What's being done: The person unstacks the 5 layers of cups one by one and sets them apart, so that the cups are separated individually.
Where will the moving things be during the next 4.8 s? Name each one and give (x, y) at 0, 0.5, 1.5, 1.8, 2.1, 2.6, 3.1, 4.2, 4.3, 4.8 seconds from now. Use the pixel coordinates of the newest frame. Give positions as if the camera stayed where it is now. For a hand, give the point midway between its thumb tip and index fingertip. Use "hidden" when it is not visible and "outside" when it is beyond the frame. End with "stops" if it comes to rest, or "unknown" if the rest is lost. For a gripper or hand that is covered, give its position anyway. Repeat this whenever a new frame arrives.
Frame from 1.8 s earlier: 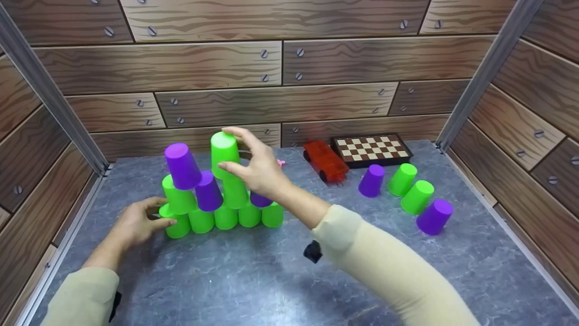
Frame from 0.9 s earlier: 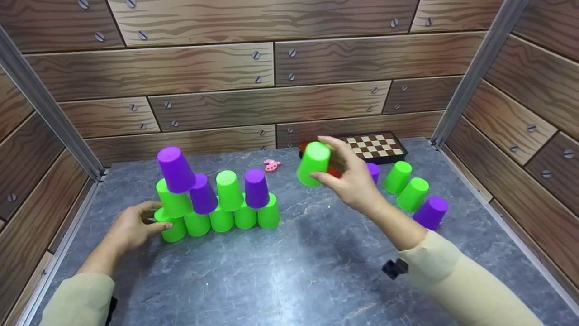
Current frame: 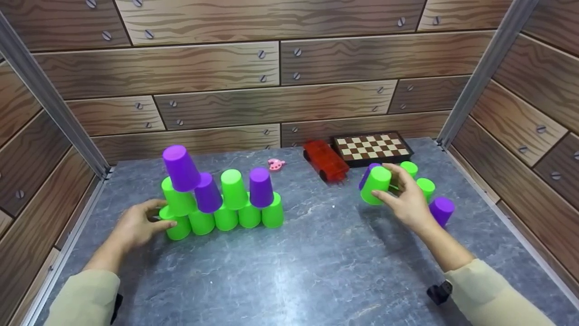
green plastic cup: (375, 185) (382, 193) stops
right hand: (384, 182) (390, 190) (394, 192) (395, 192) (393, 192) (395, 189) (385, 163) (192, 157) (188, 158) (186, 162)

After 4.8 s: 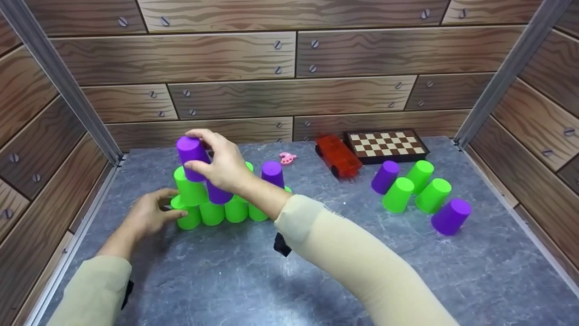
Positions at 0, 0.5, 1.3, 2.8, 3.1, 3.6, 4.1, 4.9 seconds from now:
purple plastic cup: (194, 158) (222, 146) (328, 153) (414, 213) (414, 218) (415, 219) stops
right hand: (199, 153) (229, 142) (337, 148) (421, 207) (421, 211) (422, 212) (423, 212) (424, 198)

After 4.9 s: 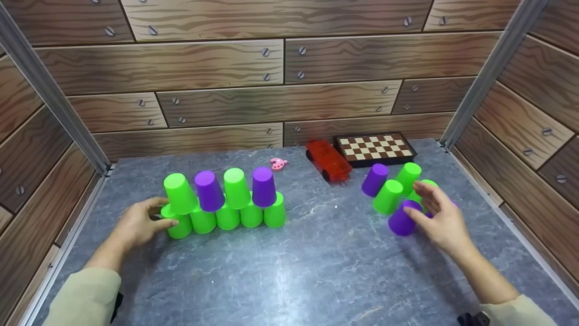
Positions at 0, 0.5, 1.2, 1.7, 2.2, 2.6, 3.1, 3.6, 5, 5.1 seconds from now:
purple plastic cup: (264, 187) (264, 187) (263, 187) (263, 187) (290, 172) (325, 170) (345, 183) (350, 185) stops
right hand: (413, 199) (346, 172) (271, 176) (269, 180) (295, 166) (331, 166) (349, 178) (355, 181) (357, 173) (355, 170)

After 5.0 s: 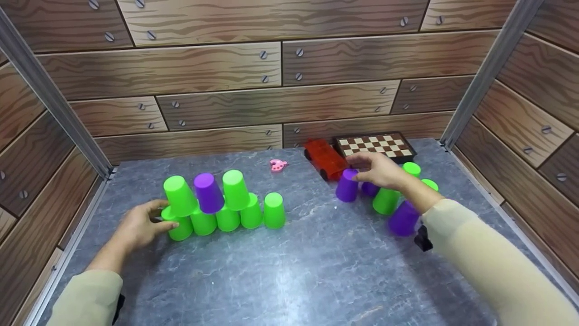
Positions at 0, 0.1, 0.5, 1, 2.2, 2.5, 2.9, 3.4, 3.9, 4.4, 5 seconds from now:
green plastic cup: (235, 190) (235, 190) (235, 190) (235, 190) (250, 179) (295, 172) (333, 181) (349, 192) (354, 199) stops
right hand: (356, 173) (354, 170) (320, 165) (258, 174) (258, 175) (303, 167) (342, 175) (358, 186) (363, 192) stops

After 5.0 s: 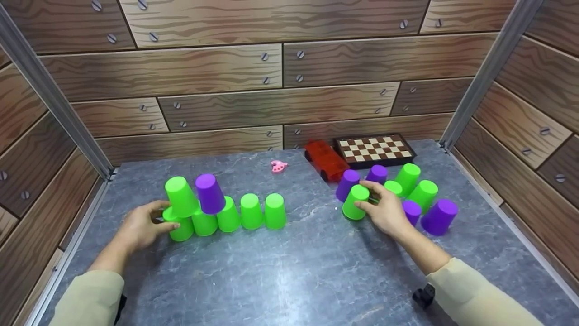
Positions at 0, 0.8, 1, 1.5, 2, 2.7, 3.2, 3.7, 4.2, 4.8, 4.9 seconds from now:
purple plastic cup: (210, 194) (210, 194) (210, 194) (210, 194) (210, 194) (211, 191) (266, 187) (330, 195) (363, 214) (370, 224) (370, 224)
right hand: (365, 195) (367, 188) (352, 178) (271, 173) (223, 181) (219, 185) (274, 181) (339, 190) (371, 207) (378, 217) (378, 218)

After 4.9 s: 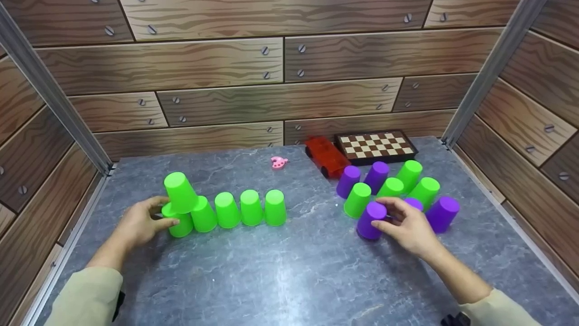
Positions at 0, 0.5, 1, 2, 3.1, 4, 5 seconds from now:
green plastic cup: (180, 192) (180, 192) (180, 192) (180, 192) (180, 192) (180, 192) (237, 164)
right hand: (379, 215) (379, 216) (380, 216) (381, 215) (238, 179) (186, 183) (246, 159)

